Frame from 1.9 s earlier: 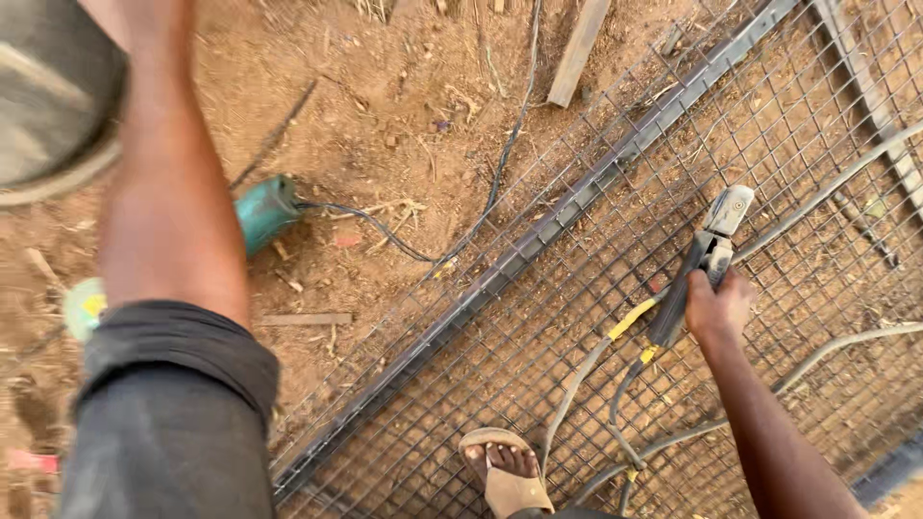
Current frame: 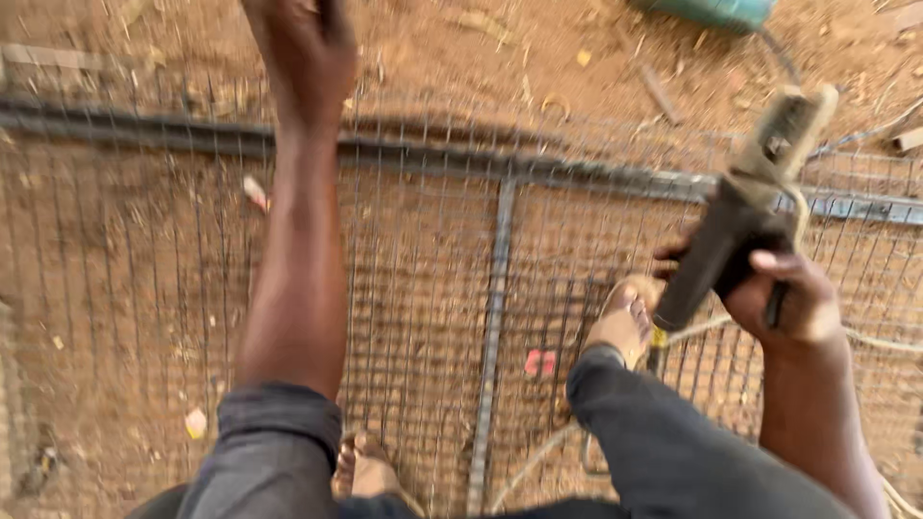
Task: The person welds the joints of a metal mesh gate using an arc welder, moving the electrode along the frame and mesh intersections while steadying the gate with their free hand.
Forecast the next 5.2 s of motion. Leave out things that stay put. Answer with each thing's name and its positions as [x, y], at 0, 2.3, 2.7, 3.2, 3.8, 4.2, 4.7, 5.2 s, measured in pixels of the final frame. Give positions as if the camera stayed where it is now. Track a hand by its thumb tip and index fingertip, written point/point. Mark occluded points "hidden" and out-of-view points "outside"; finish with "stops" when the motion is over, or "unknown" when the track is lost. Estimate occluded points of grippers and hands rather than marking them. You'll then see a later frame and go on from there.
welding electrode holder with rod: [747, 202] [281, 18] [162, 106] [193, 168] [165, 169] [160, 168] stops
left hand: outside outside [207, 245]/[106, 269] [208, 236]/[100, 263] [198, 231]/[92, 264] stops
right hand: [750, 258]/[711, 198] [268, 129]/outside [172, 191]/[163, 84] [206, 215]/[179, 137] [181, 222]/[163, 153] [178, 227]/[164, 160] [178, 224]/[168, 154] [178, 225]/[171, 155]

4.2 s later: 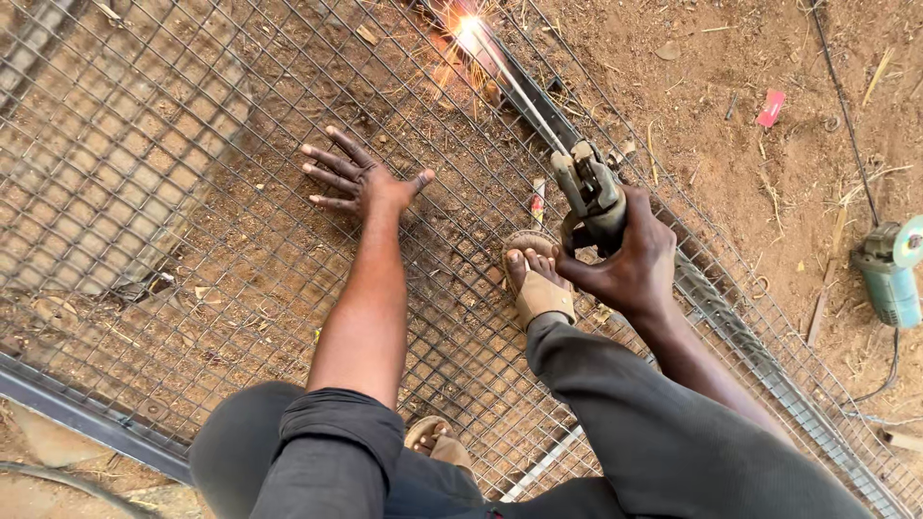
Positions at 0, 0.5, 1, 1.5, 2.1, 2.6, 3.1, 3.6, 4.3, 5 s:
welding electrode holder with rod: [594, 199] [597, 192] [597, 193] [594, 194] [628, 179] [590, 205] [588, 200] [640, 179] [582, 207] [583, 205]
right hand: [560, 246]/[604, 196] [561, 243]/[609, 194] [561, 244]/[608, 194] [563, 245]/[608, 192] [582, 239]/[600, 212] [554, 250]/[599, 198] [555, 249]/[599, 195] [595, 223]/[631, 181] [554, 249]/[597, 193] [562, 251]/[602, 196]

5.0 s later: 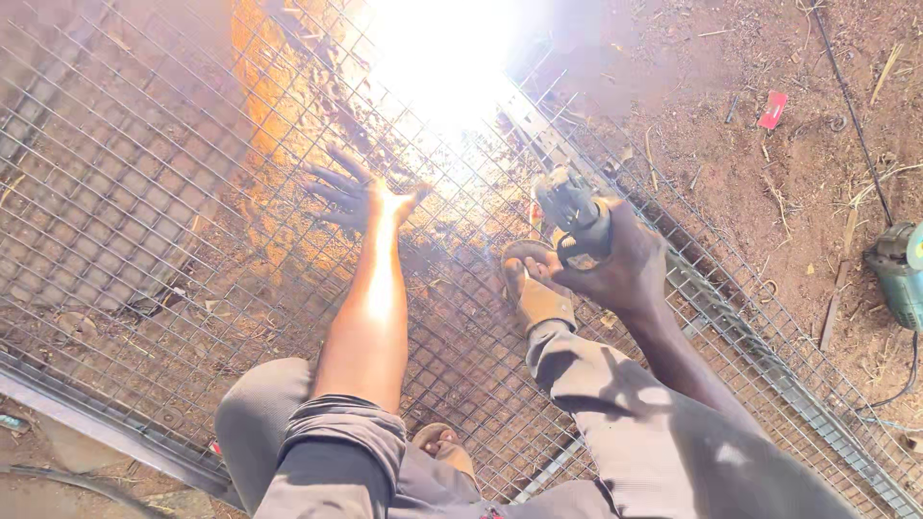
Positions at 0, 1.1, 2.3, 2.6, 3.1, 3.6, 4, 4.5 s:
welding electrode holder with rod: [574, 216] [593, 234] [662, 254] [674, 263] [671, 269] [562, 191] [560, 182] [558, 180]
left hand: [435, 187]/[327, 148] [432, 188]/[326, 150] [427, 186]/[322, 150] [423, 186]/[324, 139] [404, 185]/[323, 140] [411, 181]/[323, 147] stops
right hand: [553, 263]/[593, 207] [566, 281]/[604, 226] [613, 289]/[667, 253] [625, 299]/[680, 256] [619, 302]/[673, 256] [536, 237]/[573, 181] stops

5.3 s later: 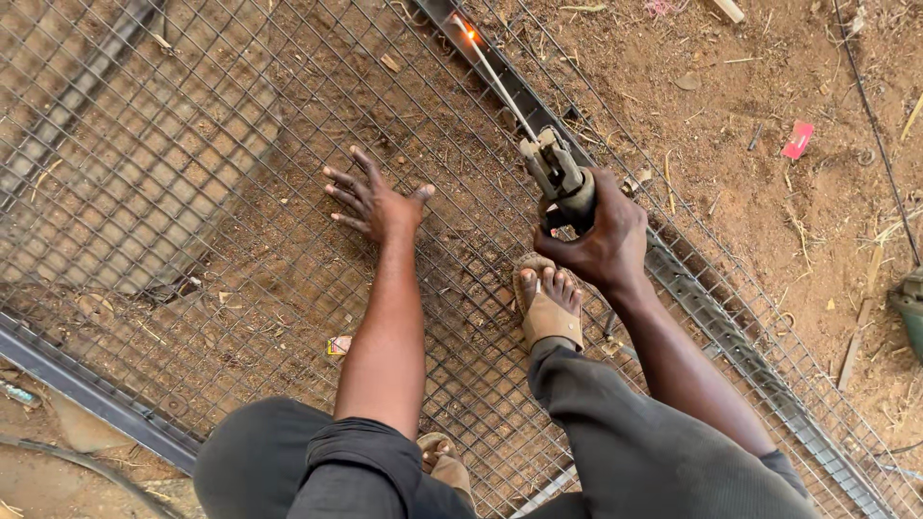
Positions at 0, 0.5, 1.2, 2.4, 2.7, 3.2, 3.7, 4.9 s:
welding electrode holder with rod: [561, 179] [562, 178] [566, 184] [554, 174] [556, 172] [543, 159] [543, 154] [529, 129]
right hand: [541, 226]/[572, 176] [540, 223]/[572, 176] [539, 221]/[573, 171] [533, 220]/[564, 171] [533, 215]/[565, 167] [524, 204]/[553, 156] [523, 210]/[562, 165] [511, 181]/[545, 135]

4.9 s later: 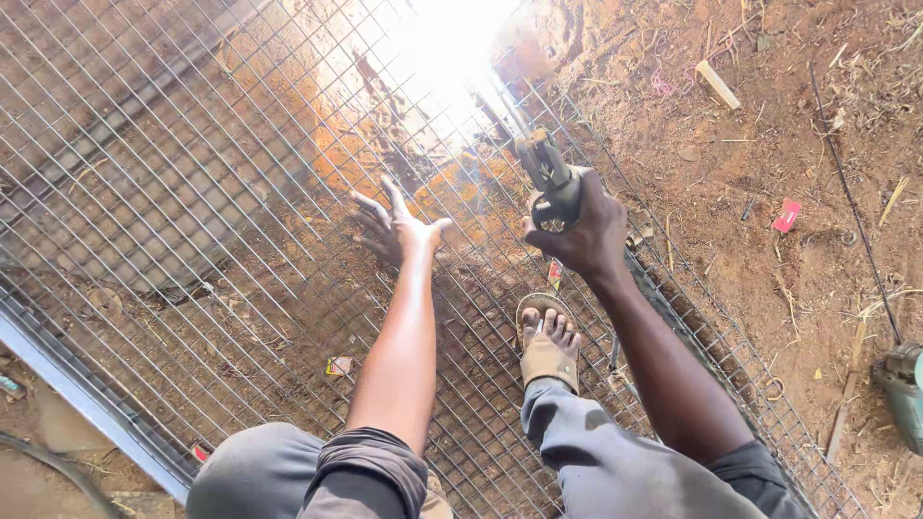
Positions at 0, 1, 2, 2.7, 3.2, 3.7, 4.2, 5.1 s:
welding electrode holder with rod: [549, 177] [591, 16] [522, 10] [578, 150] [549, 152] [551, 155] [550, 152] [540, 135]
left hand: [453, 222]/[380, 175] [448, 229]/[377, 181] [465, 147]/[421, 134] [573, 219]/[577, 209] [555, 213]/[559, 209] [546, 216]/[569, 223] [556, 213]/[557, 200] [549, 196]/[554, 188]
right hand: [529, 222]/[563, 184] [549, 80]/[590, 24] [508, 90]/[524, 7] [557, 205]/[579, 153] [534, 208]/[566, 159] [543, 212]/[570, 159] [538, 205]/[565, 154] [529, 187]/[557, 142]

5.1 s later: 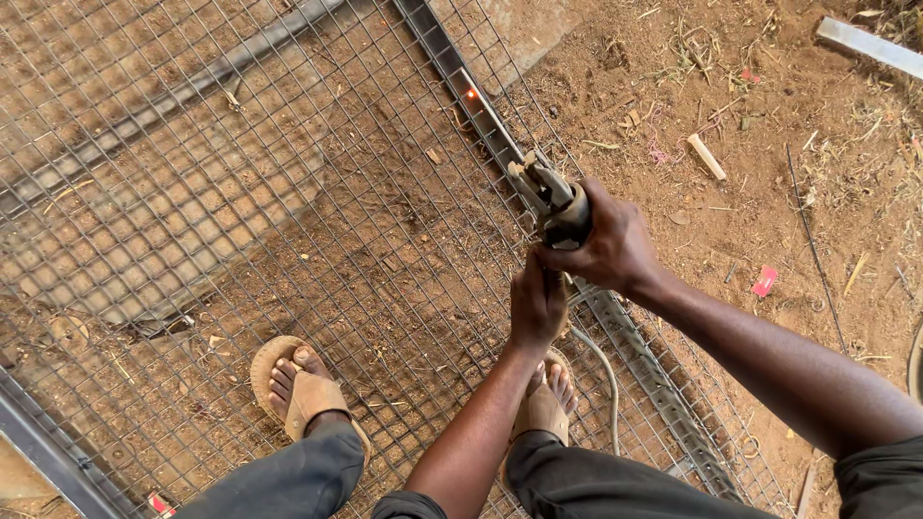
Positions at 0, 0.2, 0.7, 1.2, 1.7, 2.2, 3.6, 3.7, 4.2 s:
welding electrode holder with rod: [552, 200] [551, 201] [552, 203] [549, 201] [555, 201] [555, 201] [538, 174] stops
left hand: [555, 258]/[558, 248] [554, 258]/[558, 249] [554, 258]/[557, 248] [552, 258]/[555, 247] [557, 261]/[557, 248] [555, 257]/[558, 252] [537, 235]/[543, 224] stops
right hand: [538, 250]/[567, 209] [538, 250]/[568, 211] [540, 250]/[566, 206] [538, 253]/[565, 206] [542, 253]/[568, 207] [546, 254]/[571, 210] [527, 224]/[555, 183] stops

